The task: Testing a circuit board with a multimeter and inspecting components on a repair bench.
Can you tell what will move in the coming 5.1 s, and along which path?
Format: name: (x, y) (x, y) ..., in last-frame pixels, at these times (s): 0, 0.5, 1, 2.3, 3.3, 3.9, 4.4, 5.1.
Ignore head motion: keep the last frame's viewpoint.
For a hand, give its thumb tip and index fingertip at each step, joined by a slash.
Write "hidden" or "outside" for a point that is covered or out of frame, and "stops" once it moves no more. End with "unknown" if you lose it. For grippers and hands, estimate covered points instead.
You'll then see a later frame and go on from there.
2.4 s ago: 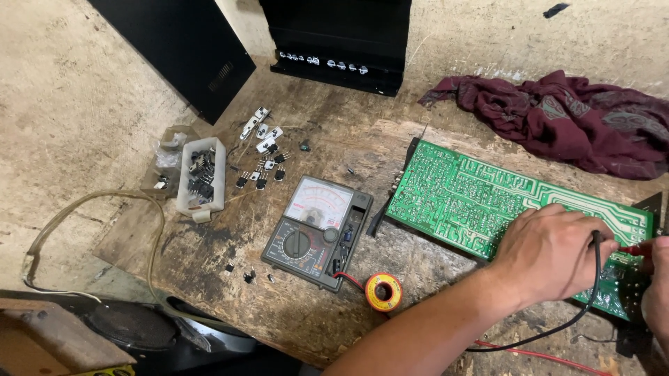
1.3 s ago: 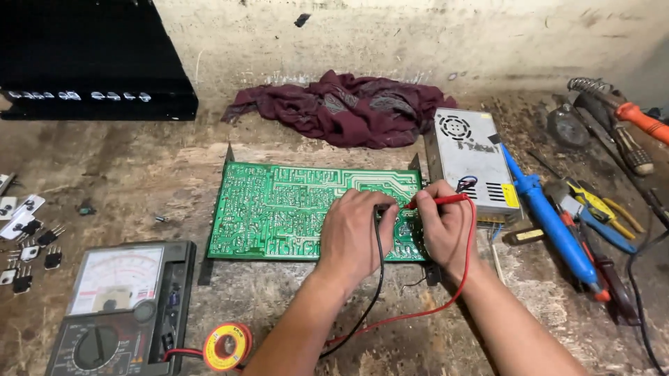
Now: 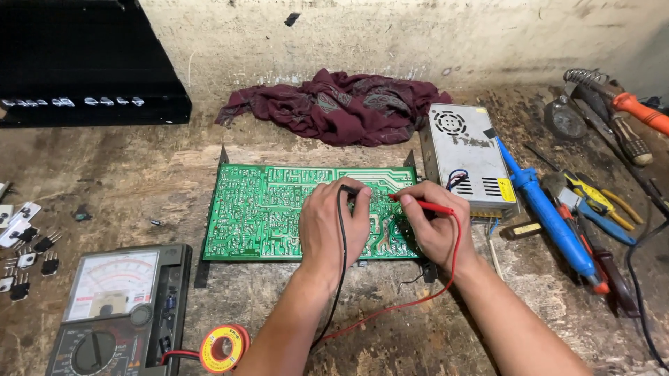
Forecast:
red multimeter probe: (426, 206) (435, 201) (434, 200) (448, 202) (451, 206) (460, 202) (448, 195) (454, 199)
right hand: (402, 192)/(395, 197) (418, 190)/(408, 202) (415, 189)/(407, 203) (433, 190)/(422, 203) (433, 191)/(425, 209) (450, 187)/(436, 205) (431, 188)/(427, 206) (438, 194)/(436, 210)

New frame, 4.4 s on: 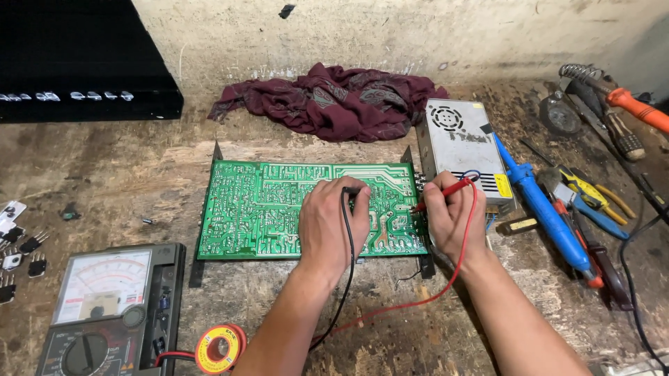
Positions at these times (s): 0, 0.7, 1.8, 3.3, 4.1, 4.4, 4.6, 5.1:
red multimeter probe: (447, 191) (453, 195) (445, 211) (454, 216) (451, 208) (450, 206) (450, 204) (444, 204)
right hand: (430, 184)/(426, 203) (436, 191)/(434, 207) (419, 207)/(431, 229) (429, 207)/(433, 229) unknown

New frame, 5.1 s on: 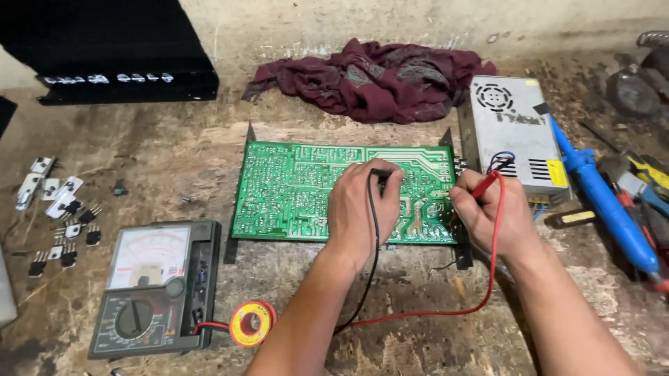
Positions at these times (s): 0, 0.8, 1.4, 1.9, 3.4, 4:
red multimeter probe: (480, 189) (483, 191) (481, 189) (483, 187) (490, 189) (473, 209)
right hand: (455, 188)/(466, 210) (456, 189)/(470, 213) (455, 190)/(470, 213) (455, 191)/(469, 212) (462, 196)/(465, 210) (473, 185)/(471, 195)

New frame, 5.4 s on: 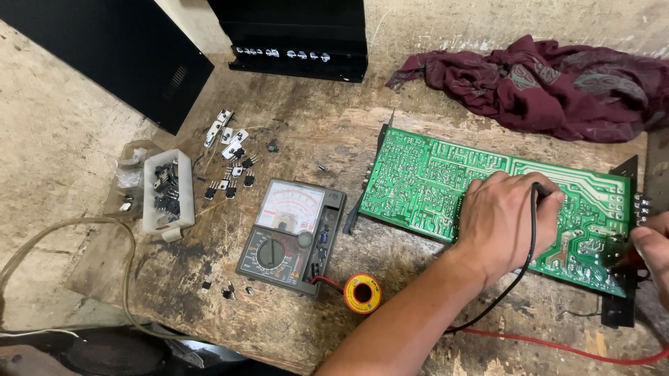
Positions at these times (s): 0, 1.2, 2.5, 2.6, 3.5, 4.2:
black multimeter probe: (539, 189) (529, 192) (552, 241) (558, 290) outside outside
red multimeter probe: (631, 254) outside outside (626, 336) outside outside
left hand: (557, 198)/(551, 202) (553, 193)/(545, 198) (595, 248)/(599, 228) (593, 316)/(598, 290) outside/(283, 360) outside/(294, 366)
right hand: (637, 226)/(632, 235) (633, 232)/(649, 256) (651, 251)/(619, 267) (625, 314)/(626, 320) (314, 166)/(327, 163) (338, 154)/(335, 147)

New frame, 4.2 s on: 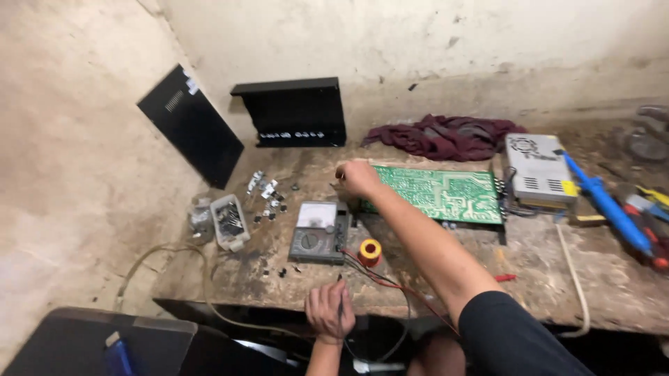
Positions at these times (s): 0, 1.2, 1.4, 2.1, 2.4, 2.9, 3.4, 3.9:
circuit board with black end plates: (434, 195) (434, 195) (434, 195) (434, 195) (434, 195) (441, 193) (432, 160) (423, 160)
black multimeter probe: (340, 298) (359, 333) (357, 365) hidden hidden hidden hidden hidden
red multimeter probe: (504, 278) (504, 278) (475, 275) hidden hidden hidden hidden hidden
left hand: (344, 289)/(345, 280) (362, 323)/(357, 312) (359, 359)/(356, 346) (373, 261)/(362, 242) (376, 248)/(374, 230) (377, 216)/(357, 202) (366, 143)/(357, 141) (367, 143)/(360, 137)
right hand: (344, 180)/(341, 178) (520, 240)/(512, 234) (493, 278)/(486, 274) (515, 238)/(507, 233) (497, 221)/(510, 205) (532, 208)/(539, 193) (554, 140)/(549, 131) (493, 159)/(492, 153)

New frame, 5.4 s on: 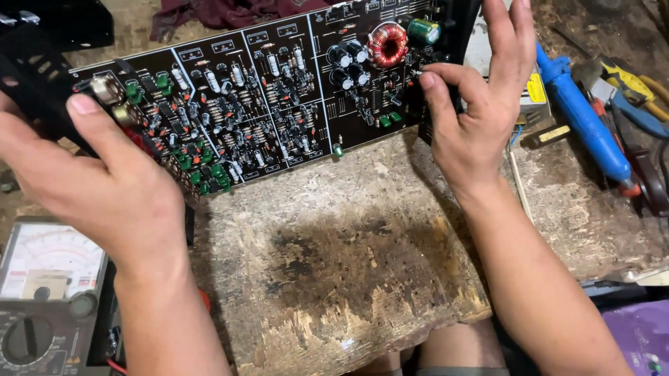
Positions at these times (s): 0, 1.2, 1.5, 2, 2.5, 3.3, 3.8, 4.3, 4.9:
left hand: (70, 106)/(6, 96) (72, 109)/(5, 103) (74, 107)/(1, 102) (70, 107)/(8, 98) (67, 109)/(25, 89) (65, 105)/(32, 87) (76, 106)/(12, 92) (78, 111)/(20, 79) (68, 104)/(30, 93)
right hand: (427, 69)/(421, 73) (410, 75)/(414, 77) (408, 76)/(413, 79) (405, 82)/(413, 82) (397, 78)/(404, 79) (402, 80)/(405, 73) (399, 80)/(400, 74) (401, 81)/(416, 59) (400, 80)/outside

